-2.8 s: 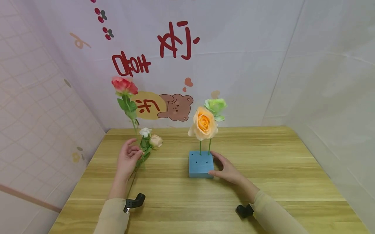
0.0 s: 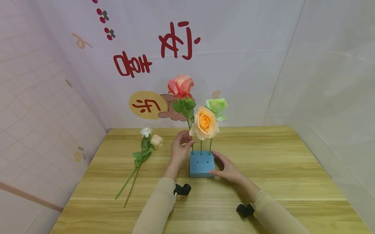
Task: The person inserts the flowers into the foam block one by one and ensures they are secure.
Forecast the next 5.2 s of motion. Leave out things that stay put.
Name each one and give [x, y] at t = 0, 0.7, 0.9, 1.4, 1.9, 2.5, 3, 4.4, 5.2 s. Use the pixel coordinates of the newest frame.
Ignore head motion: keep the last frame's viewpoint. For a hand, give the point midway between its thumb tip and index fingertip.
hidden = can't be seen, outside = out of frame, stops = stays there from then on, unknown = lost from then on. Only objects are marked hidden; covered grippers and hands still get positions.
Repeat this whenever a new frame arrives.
pink rose: [185, 103] [185, 104] [184, 106] [181, 111] [179, 115] [177, 116] stops
left hand: [192, 138] [193, 140] [194, 141] [193, 144] [193, 146] [193, 147] [189, 147] [159, 164] [133, 170]

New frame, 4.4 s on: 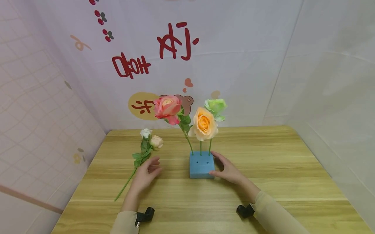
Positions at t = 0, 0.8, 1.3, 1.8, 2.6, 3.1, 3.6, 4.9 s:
white rose: [145, 142] [145, 142] [145, 142] [144, 142] [145, 140] [142, 131] [144, 127] [146, 125]
left hand: [159, 165] [133, 171] [133, 180] [134, 182] [136, 178] [138, 172] [145, 168] [155, 164]

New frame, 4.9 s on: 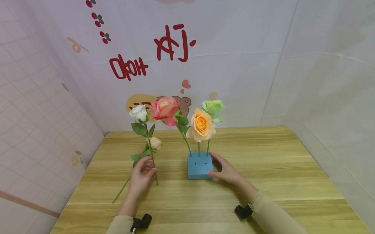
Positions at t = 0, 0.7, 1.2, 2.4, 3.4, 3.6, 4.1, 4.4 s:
white rose: [144, 127] [143, 122] [181, 113] [217, 111] [212, 121] [213, 123] [216, 127] [212, 129]
left hand: [153, 165] [163, 160] [187, 154] [213, 151] [208, 151] [208, 151] [208, 154] [207, 155]

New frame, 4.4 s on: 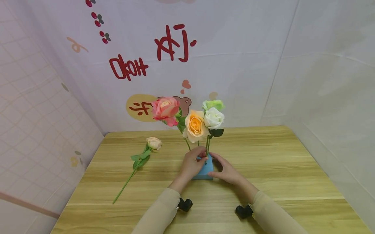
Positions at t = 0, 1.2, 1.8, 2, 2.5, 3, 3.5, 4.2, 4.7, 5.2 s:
left hand: [208, 156] [207, 159] [207, 159] [207, 159] [207, 160] [207, 160] [207, 160] [208, 160] [206, 157] [188, 159]

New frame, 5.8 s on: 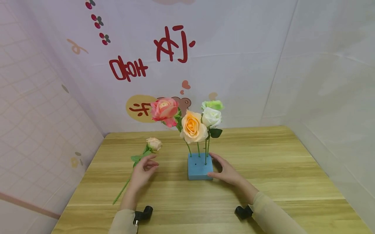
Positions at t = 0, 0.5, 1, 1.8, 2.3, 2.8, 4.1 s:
left hand: [156, 163] [124, 169] [113, 176] [121, 183] [125, 184] [123, 183] [123, 181]

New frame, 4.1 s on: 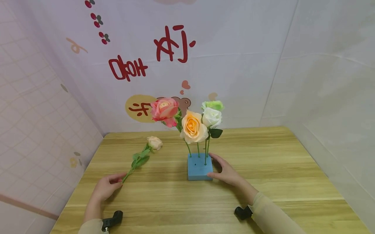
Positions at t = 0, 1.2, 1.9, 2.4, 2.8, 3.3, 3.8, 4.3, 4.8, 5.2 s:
pale peach rose: [149, 150] [138, 129] [133, 136] [147, 148] [166, 142] [188, 137] [190, 139] [191, 138] [191, 140] [188, 141]
left hand: [122, 181] [130, 170] [148, 164] [168, 164] [181, 162] [191, 156] [193, 156] stops

